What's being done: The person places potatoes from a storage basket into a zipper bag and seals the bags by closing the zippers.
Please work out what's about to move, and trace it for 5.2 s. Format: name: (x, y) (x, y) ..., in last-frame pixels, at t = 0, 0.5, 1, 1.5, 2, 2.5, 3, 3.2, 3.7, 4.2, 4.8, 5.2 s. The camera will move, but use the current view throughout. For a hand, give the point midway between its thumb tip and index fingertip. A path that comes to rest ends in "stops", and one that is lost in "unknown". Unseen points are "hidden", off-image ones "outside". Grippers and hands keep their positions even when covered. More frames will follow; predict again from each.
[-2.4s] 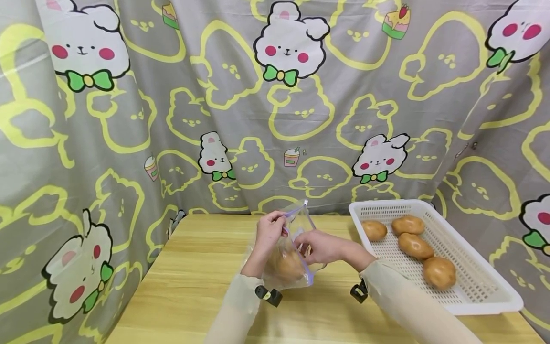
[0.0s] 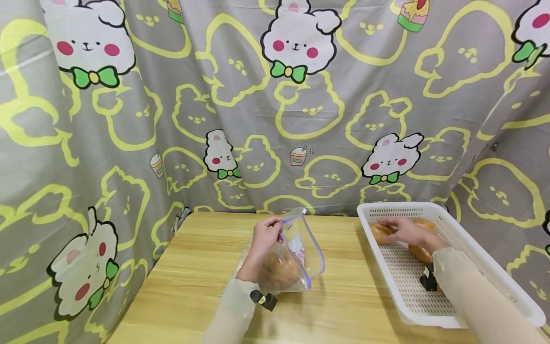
brown potato: (382, 232) (382, 232) (384, 236) (386, 238) (385, 238) (386, 237) (390, 227) (390, 227) (381, 226) (364, 234) (342, 239) (331, 242)
right hand: (383, 231) (381, 231) (382, 234) (382, 232) (384, 236) (385, 239) (390, 230) (390, 229) (377, 224) (359, 233) (339, 239) (328, 240)

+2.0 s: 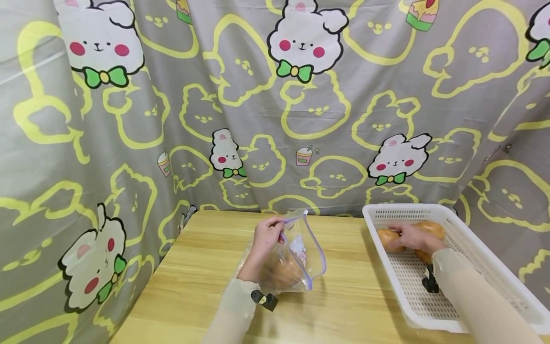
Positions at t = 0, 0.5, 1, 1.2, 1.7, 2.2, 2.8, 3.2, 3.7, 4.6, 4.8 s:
brown potato: (391, 240) (392, 238) (396, 228) (395, 228) (387, 227) (368, 234) (347, 239) (336, 242) (331, 243) (319, 247) (318, 250)
right hand: (390, 238) (390, 241) (396, 232) (396, 231) (383, 226) (364, 234) (344, 239) (332, 241) (327, 242) (316, 247) (313, 249)

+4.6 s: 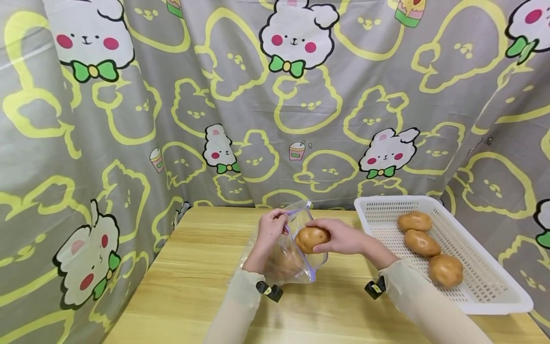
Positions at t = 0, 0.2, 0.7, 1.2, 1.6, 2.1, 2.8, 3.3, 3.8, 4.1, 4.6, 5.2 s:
brown potato: (313, 239) (312, 241) (309, 244) (305, 248) (303, 250) (296, 254) (292, 256) stops
right hand: (310, 239) (307, 241) (307, 243) (302, 250) (301, 253) (302, 255) (319, 245) (378, 241) (417, 247) (430, 252) (440, 261) (441, 268)

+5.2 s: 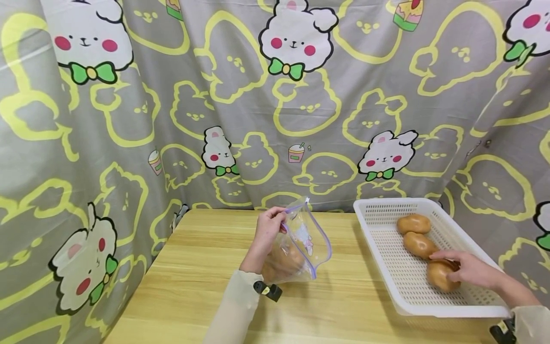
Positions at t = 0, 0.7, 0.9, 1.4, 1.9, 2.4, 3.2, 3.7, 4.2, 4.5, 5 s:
large brown potato: (443, 275) (441, 277) (439, 277) (438, 278) (436, 278) (438, 265) (411, 239) (386, 231) (364, 229) (353, 229) (334, 226)
right hand: (441, 271) (438, 274) (440, 274) (442, 276) (438, 277) (439, 263) (408, 238) (385, 228) (361, 225) (350, 222) (333, 219)

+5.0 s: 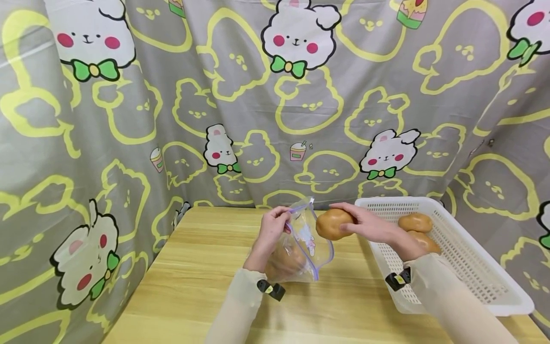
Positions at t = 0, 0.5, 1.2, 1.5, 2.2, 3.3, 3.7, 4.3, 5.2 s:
large brown potato: (335, 225) (318, 230) (311, 231) (311, 232) (304, 235) (297, 235) (295, 237) (288, 241) hidden
right hand: (334, 218) (317, 227) (309, 228) (312, 228) (305, 233) (302, 231) (302, 234) (307, 234) (385, 216)

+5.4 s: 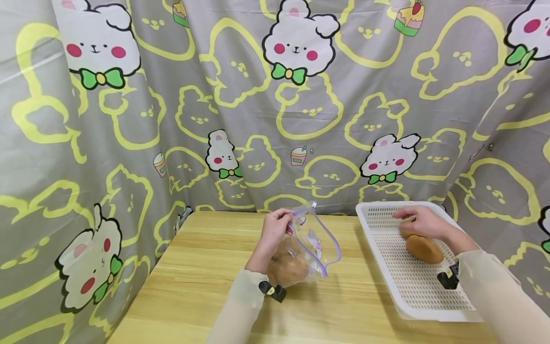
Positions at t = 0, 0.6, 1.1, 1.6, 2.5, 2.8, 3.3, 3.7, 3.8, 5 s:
oblong brown potato: (424, 248) (424, 248) (424, 248) (423, 249) (423, 251) (419, 251) (416, 250) (401, 238) (399, 236) (359, 226)
right hand: (398, 224) (413, 235) (415, 238) (418, 239) (420, 246) (419, 250) (414, 250) (399, 237) (397, 235) (358, 227)

